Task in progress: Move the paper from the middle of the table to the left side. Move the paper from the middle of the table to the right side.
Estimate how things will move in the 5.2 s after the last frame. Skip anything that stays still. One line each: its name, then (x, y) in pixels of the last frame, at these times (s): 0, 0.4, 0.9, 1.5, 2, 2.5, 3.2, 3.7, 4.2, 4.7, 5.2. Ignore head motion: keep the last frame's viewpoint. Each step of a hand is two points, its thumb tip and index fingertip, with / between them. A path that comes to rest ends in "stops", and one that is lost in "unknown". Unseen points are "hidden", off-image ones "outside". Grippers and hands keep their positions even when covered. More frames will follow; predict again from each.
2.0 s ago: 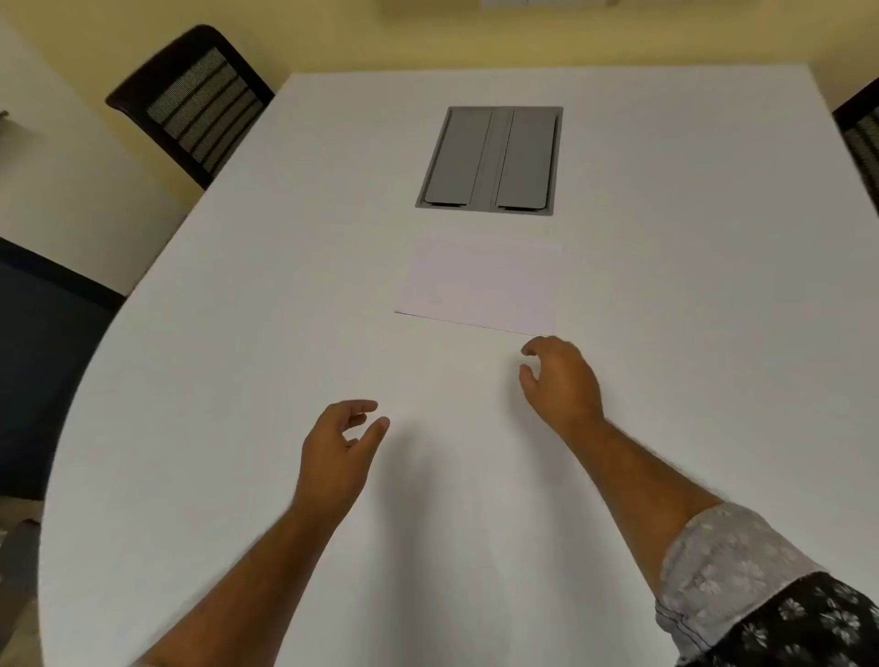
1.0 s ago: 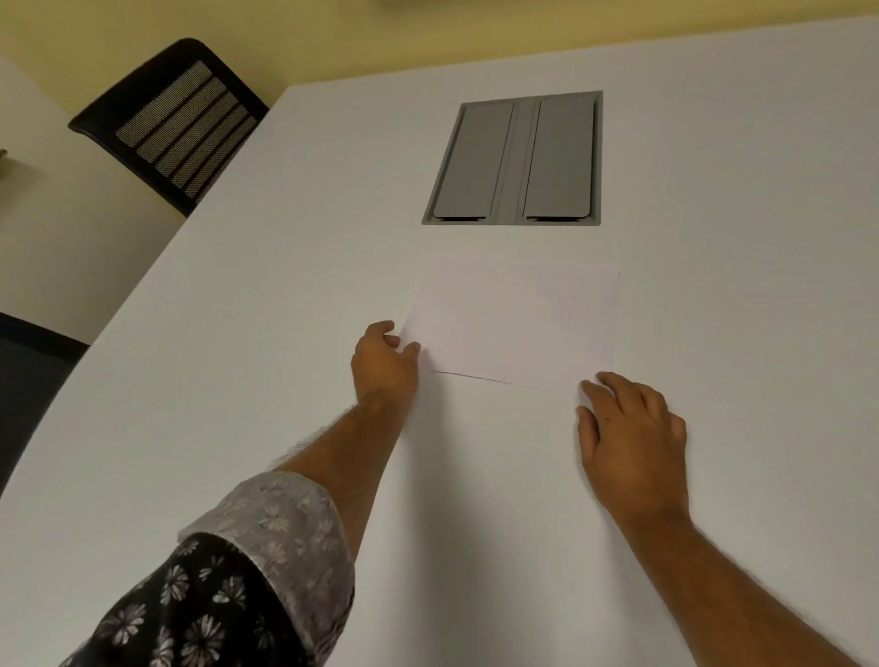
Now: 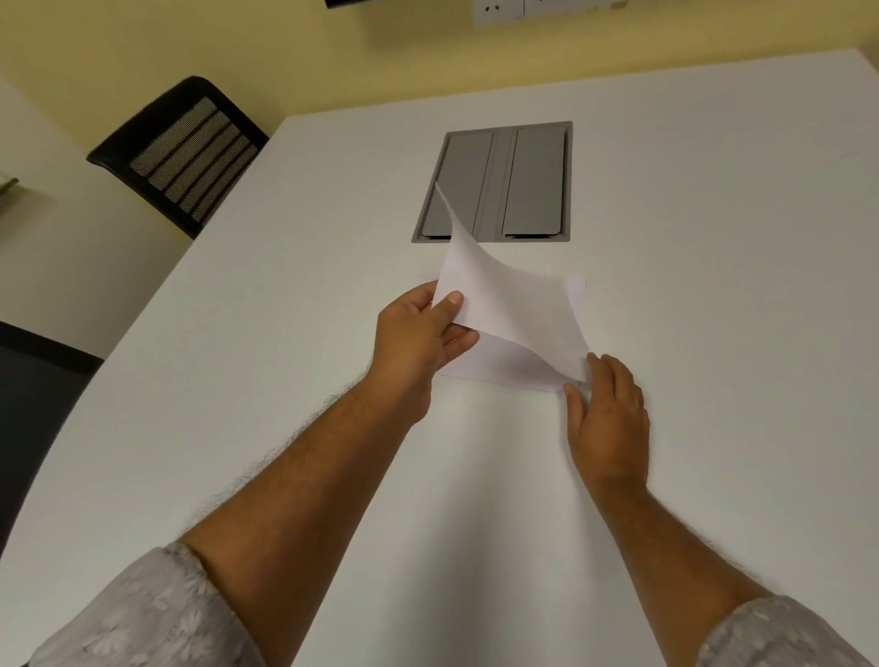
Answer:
white paper sheet: (508, 305) (493, 308) (338, 440) (146, 541) (126, 514) (138, 501) (153, 486) stops
left hand: (449, 298)/(449, 286) (414, 289)/(429, 264) outside/(22, 471) outside (50, 636)/(19, 571) (104, 620)/(101, 538) outside/(66, 591) outside outside outside outside
right hand: (574, 389)/(596, 362) (632, 426)/(581, 422) (511, 554)/(503, 506) (207, 632)/(213, 618) (132, 594)/(186, 560) (150, 574)/(159, 572) outside/(168, 646) outside outside outside outside

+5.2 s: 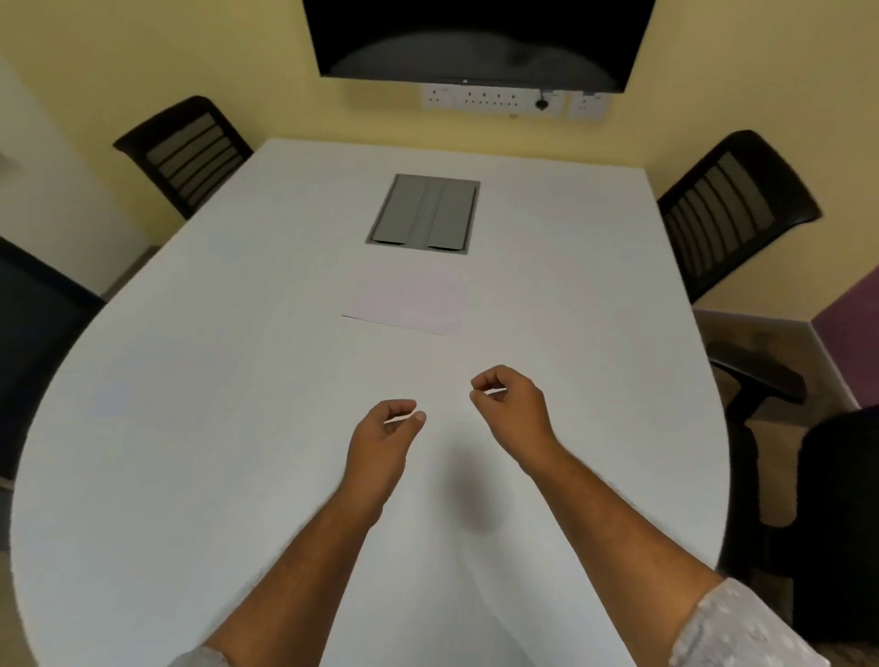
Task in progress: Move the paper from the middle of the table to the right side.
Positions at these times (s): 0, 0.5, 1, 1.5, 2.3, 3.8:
white paper sheet: (409, 298) (409, 298) (409, 298) (413, 297) (400, 295) (572, 380)
left hand: (417, 412)/(414, 404) (442, 365)/(441, 366) (437, 355)/(437, 358) (423, 327)/(422, 334) (422, 314)/(404, 303) (511, 419)/(503, 412)
right hand: (478, 397)/(475, 392) (473, 343)/(469, 338) (456, 337)/(458, 323) (462, 326)/(460, 322) (465, 313)/(466, 310) (686, 438)/(681, 445)

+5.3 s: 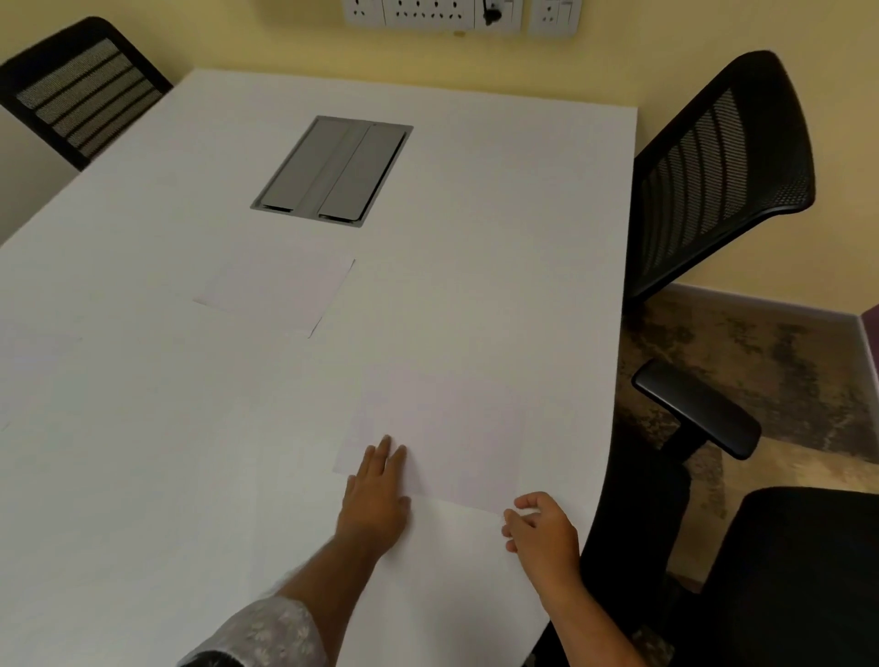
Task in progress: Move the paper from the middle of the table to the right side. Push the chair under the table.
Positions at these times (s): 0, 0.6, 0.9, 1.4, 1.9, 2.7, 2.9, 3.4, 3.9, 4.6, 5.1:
left hand: (401, 495)/(397, 444) (380, 511)/(382, 454) (336, 558)/(331, 503) outside/(220, 621) outside outside outside outside outside outside outside
right hand: (515, 514)/(517, 509) (480, 543)/(480, 493) (446, 551)/(456, 497) outside/(391, 635) outside unknown

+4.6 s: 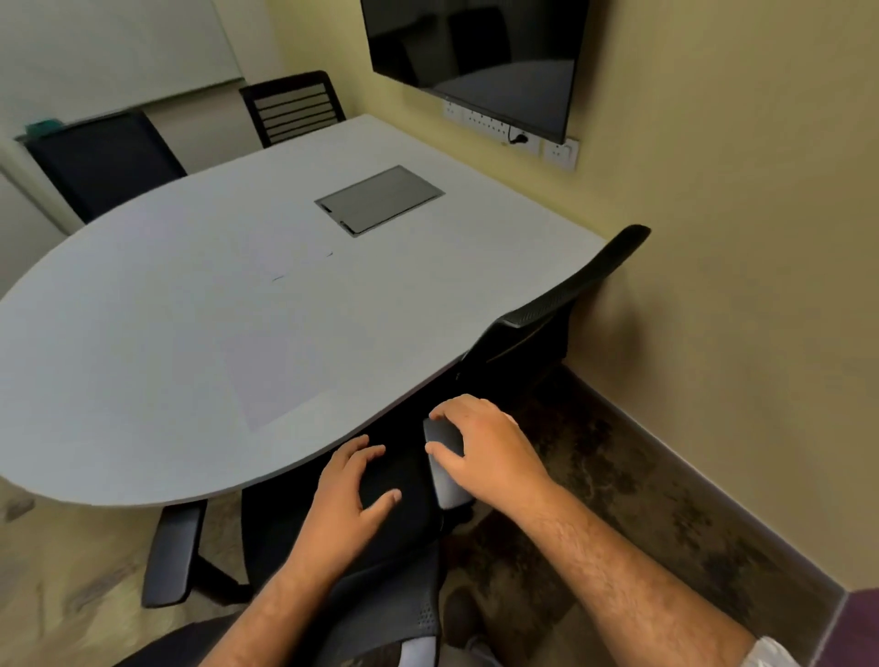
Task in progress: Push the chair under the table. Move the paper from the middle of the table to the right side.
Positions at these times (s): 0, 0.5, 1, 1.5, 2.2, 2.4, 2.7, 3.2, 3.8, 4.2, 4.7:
left hand: (397, 497)/(384, 449) (418, 480)/(404, 432) (409, 452)/(391, 404) (414, 357)/(386, 322) (398, 309)/(374, 290) (400, 310)/(376, 293) (397, 290)/(371, 276) (337, 270)/(331, 264) (294, 274)/(290, 272) (281, 272)/(267, 280) (285, 273)/(271, 279)
right hand: (428, 440)/(432, 410) (429, 381)/(430, 361) (430, 355)/(424, 339) (445, 301)/(434, 287) (410, 262)/(404, 250) (410, 257)/(404, 247) (405, 242)/(397, 232) (375, 242)/(370, 235) (347, 266)/(342, 262) (334, 254)/(334, 246) (322, 252)/(324, 250)

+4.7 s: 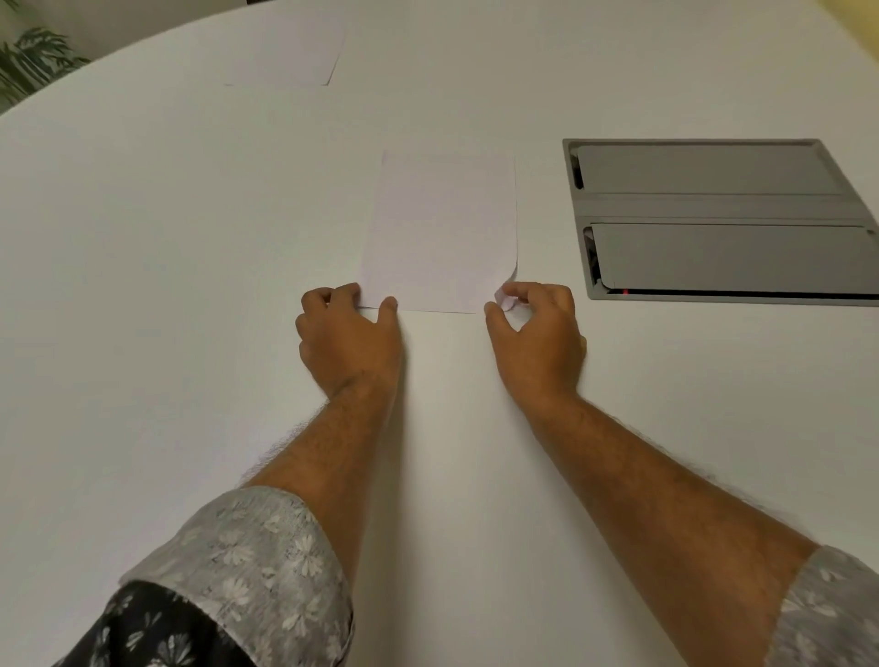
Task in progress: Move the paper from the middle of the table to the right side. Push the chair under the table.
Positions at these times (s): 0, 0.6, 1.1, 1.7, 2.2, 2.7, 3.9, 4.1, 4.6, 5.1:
white paper sheet: (442, 231) (451, 225) (511, 246) (784, 535) (840, 642) (816, 631) (797, 634) stops
left hand: (386, 298)/(356, 290) (378, 285)/(348, 286) (383, 301)/(425, 341) outside/(690, 640) outside outside unknown
right hand: (491, 302)/(504, 295) (532, 281)/(534, 288) (647, 360)/(659, 363) outside outside outside unknown

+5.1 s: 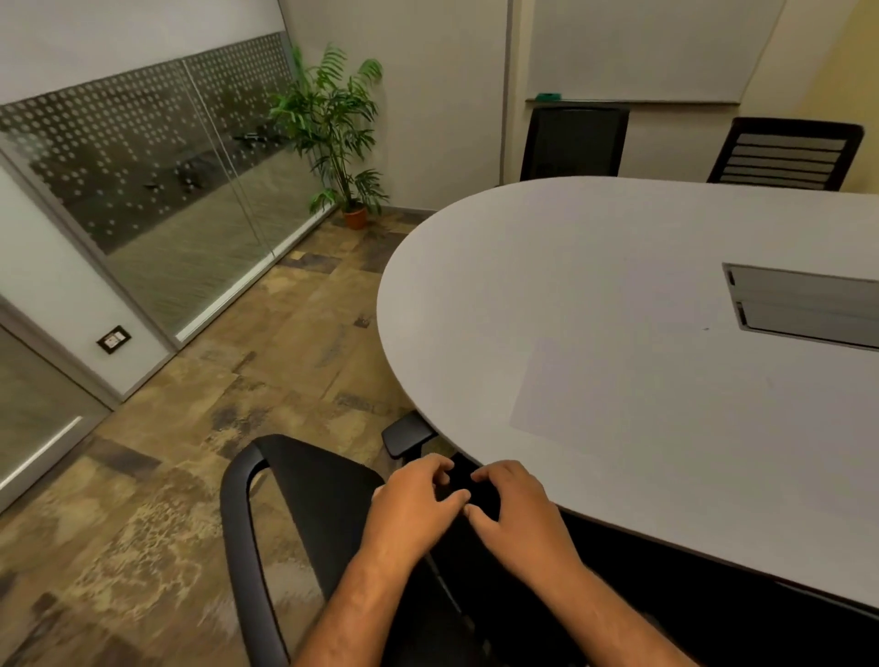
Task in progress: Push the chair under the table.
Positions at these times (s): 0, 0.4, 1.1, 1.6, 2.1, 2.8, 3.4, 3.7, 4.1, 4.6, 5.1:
left hand: (464, 487)/(453, 460) (375, 477)/(380, 444) (360, 486)/(376, 456) (305, 372)/(326, 354) (280, 296)/(293, 284) (351, 186)/(358, 173) (390, 141)/(398, 133) (412, 123)/(421, 119) (449, 112)/(458, 107) (498, 93)/(509, 83) (531, 75)/(547, 65)
right hand: (460, 499)/(470, 468) (390, 493)/(410, 465) (408, 474)/(432, 458) (346, 378)/(371, 369) (306, 284)/(327, 278) (382, 189)/(400, 183) (411, 148)/(433, 141) (425, 133)/(445, 127) (468, 125)/(487, 121) (507, 98)/(526, 95) (531, 72)/(546, 74)

